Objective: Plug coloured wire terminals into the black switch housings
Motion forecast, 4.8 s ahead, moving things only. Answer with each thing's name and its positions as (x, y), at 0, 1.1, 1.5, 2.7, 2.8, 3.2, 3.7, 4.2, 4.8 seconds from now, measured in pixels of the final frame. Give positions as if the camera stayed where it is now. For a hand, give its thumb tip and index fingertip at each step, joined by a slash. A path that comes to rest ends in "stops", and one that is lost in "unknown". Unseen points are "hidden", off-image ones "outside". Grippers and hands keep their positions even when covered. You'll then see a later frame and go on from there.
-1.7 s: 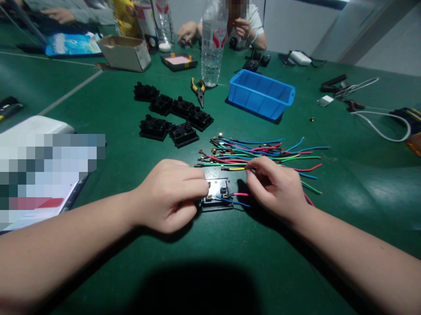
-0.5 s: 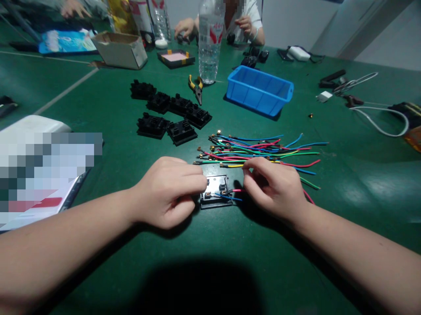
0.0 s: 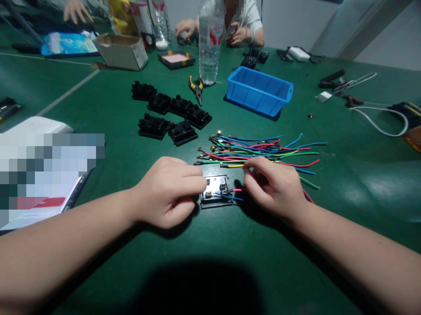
left hand: (192, 195)/(187, 203) (191, 196)/(184, 205) (192, 194)/(187, 202) (194, 197)/(209, 200) (194, 196)/(207, 201) (195, 194)/(199, 203) (194, 195)/(192, 202) (206, 191)/(191, 201) (211, 193)/(200, 198)
right hand: (247, 174)/(244, 176) (250, 165)/(245, 163) (246, 167)/(241, 164) (247, 167)/(244, 168) (248, 166)/(244, 167) stops

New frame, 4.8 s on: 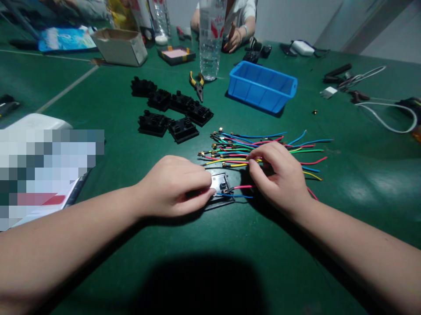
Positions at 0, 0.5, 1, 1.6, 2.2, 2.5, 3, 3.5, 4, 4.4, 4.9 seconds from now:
black switch housing with red and blue wires: (216, 191) (216, 190) (216, 191) (216, 191) (215, 191) (214, 187) (208, 179) stops
yellow wire with metal terminal: (254, 160) (254, 161) (254, 161) (254, 160) (253, 157) (254, 158) (252, 157) (252, 158) (252, 159) (248, 164) (245, 171)
left hand: (213, 191)/(201, 196) (216, 191)/(197, 194) (212, 187)/(197, 194) (212, 185)/(194, 193) (223, 210)/(210, 180) (217, 197)/(220, 174) (207, 165)/(205, 154) (201, 158)/(202, 154) (198, 157)/(205, 155) (198, 160)/(212, 156) (196, 159)/(210, 156)
right hand: (253, 162)/(249, 165) (252, 162)/(248, 166) (251, 163)/(248, 166) (252, 162)/(248, 166) (251, 163)/(244, 158) (254, 162)/(248, 161) (256, 163)/(249, 162) (256, 161)/(250, 162) (251, 168)/(242, 154) (250, 173)/(233, 163) (249, 176)/(231, 171)

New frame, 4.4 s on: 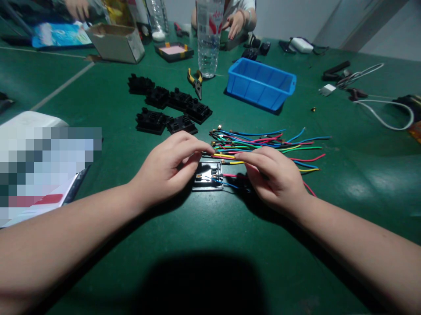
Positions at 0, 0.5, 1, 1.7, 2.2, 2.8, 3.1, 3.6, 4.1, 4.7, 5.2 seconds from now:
black switch housing with red and blue wires: (207, 175) (207, 175) (207, 175) (207, 175) (207, 175) (207, 175) (207, 175) (207, 175) (207, 175) (206, 183) (206, 184)
yellow wire with metal terminal: (247, 161) (245, 168) (245, 165) (245, 163) (245, 164) (245, 165) (245, 165) (259, 152) (273, 148) hidden hidden
left hand: (197, 158)/(211, 154) (195, 157)/(209, 154) (195, 157)/(209, 155) (197, 156)/(210, 155) (196, 155)/(210, 155) (198, 156)/(210, 157) (199, 157)/(209, 159) (201, 155)/(208, 150) (203, 156)/(207, 151) (217, 193)/(219, 175) (217, 193)/(220, 177)
right hand: (249, 170)/(232, 160) (248, 173)/(230, 168) (248, 172)/(231, 166) (248, 172)/(231, 161) (244, 174)/(229, 163) (245, 174)/(229, 166) (245, 174)/(229, 165) (258, 162)/(242, 147) (257, 158)/(242, 148) (239, 165)/(236, 166) (246, 163)/(239, 163)

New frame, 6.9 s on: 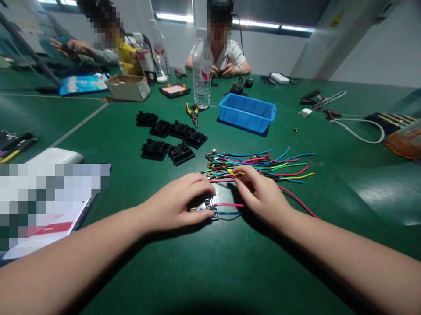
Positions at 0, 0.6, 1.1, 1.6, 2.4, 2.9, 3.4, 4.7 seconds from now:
yellow wire with metal terminal: (246, 184) (246, 185) (245, 186) (246, 186) (246, 188) (245, 191) (245, 192) (244, 195)
left hand: (212, 213)/(214, 199) (212, 213)/(215, 198) (212, 213)/(214, 197) (213, 211)/(212, 192) (202, 207)/(204, 197) (202, 205)/(206, 193) (204, 205)/(208, 194) (205, 204)/(210, 194)
right hand: (236, 181)/(232, 175) (237, 183)/(230, 177) (236, 185)/(229, 180) (236, 187)/(230, 185) (235, 186)/(231, 186) (233, 196)/(227, 195) (233, 196)/(228, 197) (234, 200)/(231, 201)

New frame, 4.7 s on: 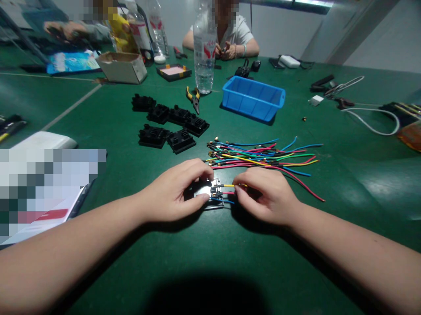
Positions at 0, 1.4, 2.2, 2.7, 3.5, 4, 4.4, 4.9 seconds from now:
left hand: (207, 194)/(212, 184) (206, 195)/(213, 191) (208, 195)/(216, 194) (208, 195)/(215, 193) (208, 196)/(214, 194) (208, 196)/(214, 195) (209, 196)/(216, 191) (209, 195)/(215, 189)
right hand: (238, 190)/(234, 192) (239, 192)/(232, 191) (237, 197)/(225, 191) (234, 200)/(221, 193) (234, 198)/(220, 192) (233, 198)/(220, 194) (234, 202)/(218, 193) (230, 205)/(213, 195)

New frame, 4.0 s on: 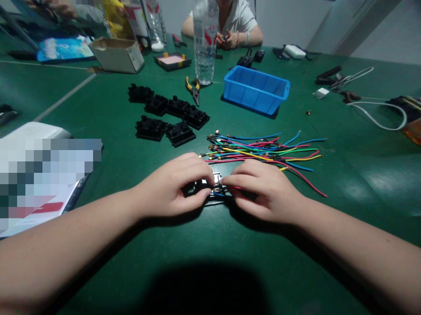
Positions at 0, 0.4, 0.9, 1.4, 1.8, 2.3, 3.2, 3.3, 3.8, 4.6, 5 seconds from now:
right hand: (234, 192)/(220, 188) (235, 196)/(218, 188) (231, 199)/(213, 189) stops

